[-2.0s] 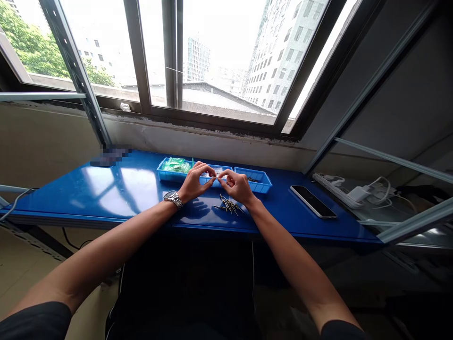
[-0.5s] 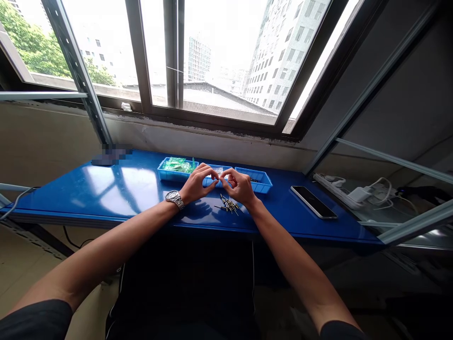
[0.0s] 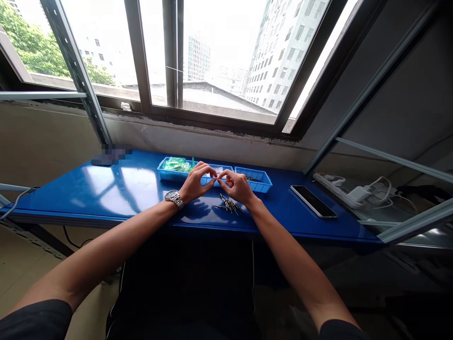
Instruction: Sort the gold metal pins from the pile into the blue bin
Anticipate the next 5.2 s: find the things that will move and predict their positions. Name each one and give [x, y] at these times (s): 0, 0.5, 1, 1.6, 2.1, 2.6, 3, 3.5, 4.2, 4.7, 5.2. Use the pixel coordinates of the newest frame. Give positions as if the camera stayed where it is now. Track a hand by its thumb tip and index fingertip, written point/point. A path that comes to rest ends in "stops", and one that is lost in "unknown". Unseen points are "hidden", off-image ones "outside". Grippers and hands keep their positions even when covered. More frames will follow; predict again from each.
small gold metal pin: [217, 178] [219, 179] [217, 179] [220, 179] [241, 171] hidden hidden hidden hidden hidden hidden
small gold metal pin: hidden hidden hidden hidden [217, 207] [217, 207] [215, 205] [214, 173] [218, 174] [215, 176] [216, 178]
right hand: [219, 181]/[219, 180] [221, 180]/[221, 179] [219, 181]/[218, 180] [221, 179]/[222, 179] [241, 171]/[241, 173] [223, 198]/[225, 199] [216, 206]/[217, 206] [216, 174]/[218, 176] [220, 175]/[222, 176] [216, 181]/[218, 181] [217, 179]/[219, 179]

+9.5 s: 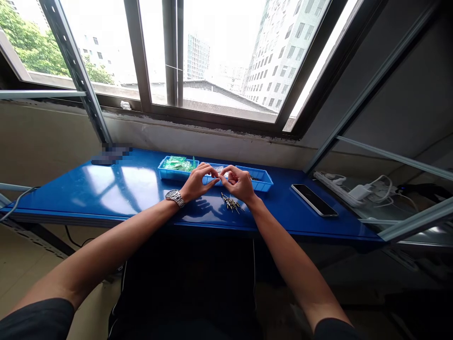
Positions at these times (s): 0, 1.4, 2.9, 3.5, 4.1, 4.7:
small gold metal pin: hidden [227, 195] [217, 171] stops
left hand: [219, 179]/[217, 178] [214, 181]/[223, 180] [218, 176]/[217, 173] [217, 170]/[214, 169] stops
right hand: [220, 177]/[222, 177] [227, 195]/[230, 197] [219, 169]/[220, 171] [216, 172]/[217, 173] stops

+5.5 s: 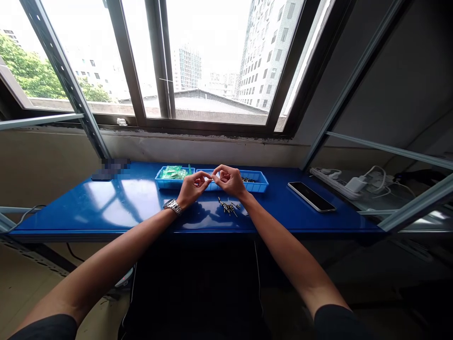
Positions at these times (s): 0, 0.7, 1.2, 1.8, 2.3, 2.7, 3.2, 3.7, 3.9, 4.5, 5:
small gold metal pin: hidden hidden hidden hidden hidden hidden hidden [250, 213] [250, 213] [241, 197] [209, 174]
right hand: [212, 178]/[213, 177] [212, 177]/[214, 178] [212, 178]/[214, 178] [211, 177]/[213, 177] [211, 180]/[212, 180] [212, 179]/[213, 179] [212, 183]/[213, 184] [245, 182]/[247, 184] [245, 209]/[246, 208] [239, 202]/[243, 205] [209, 173]/[211, 174]

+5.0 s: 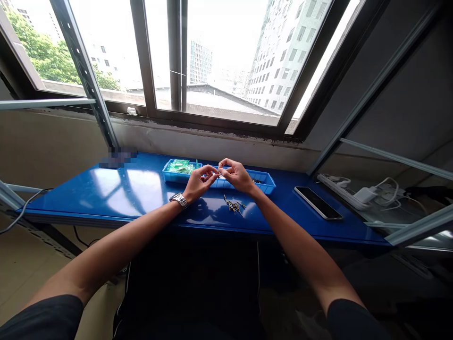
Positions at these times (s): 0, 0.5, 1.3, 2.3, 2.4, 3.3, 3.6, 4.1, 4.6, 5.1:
right hand: [218, 170]/[221, 171] [222, 175]/[224, 176] [221, 179]/[222, 178] stops

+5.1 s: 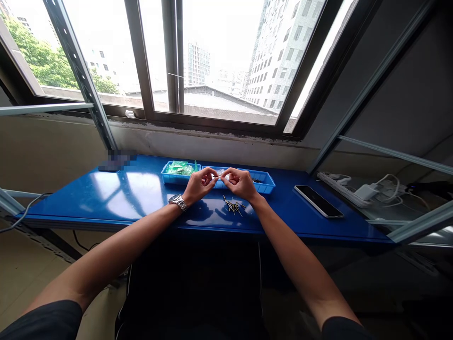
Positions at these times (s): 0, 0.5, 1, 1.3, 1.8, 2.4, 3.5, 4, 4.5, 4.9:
small gold metal pin: hidden hidden [224, 198] [224, 198] [222, 199] [217, 177] [219, 180] stops
right hand: [221, 180]/[222, 180] [222, 182]/[222, 182] [253, 171]/[254, 172] [229, 195]/[234, 198] [223, 201]/[225, 202] [219, 180]/[221, 182] stops

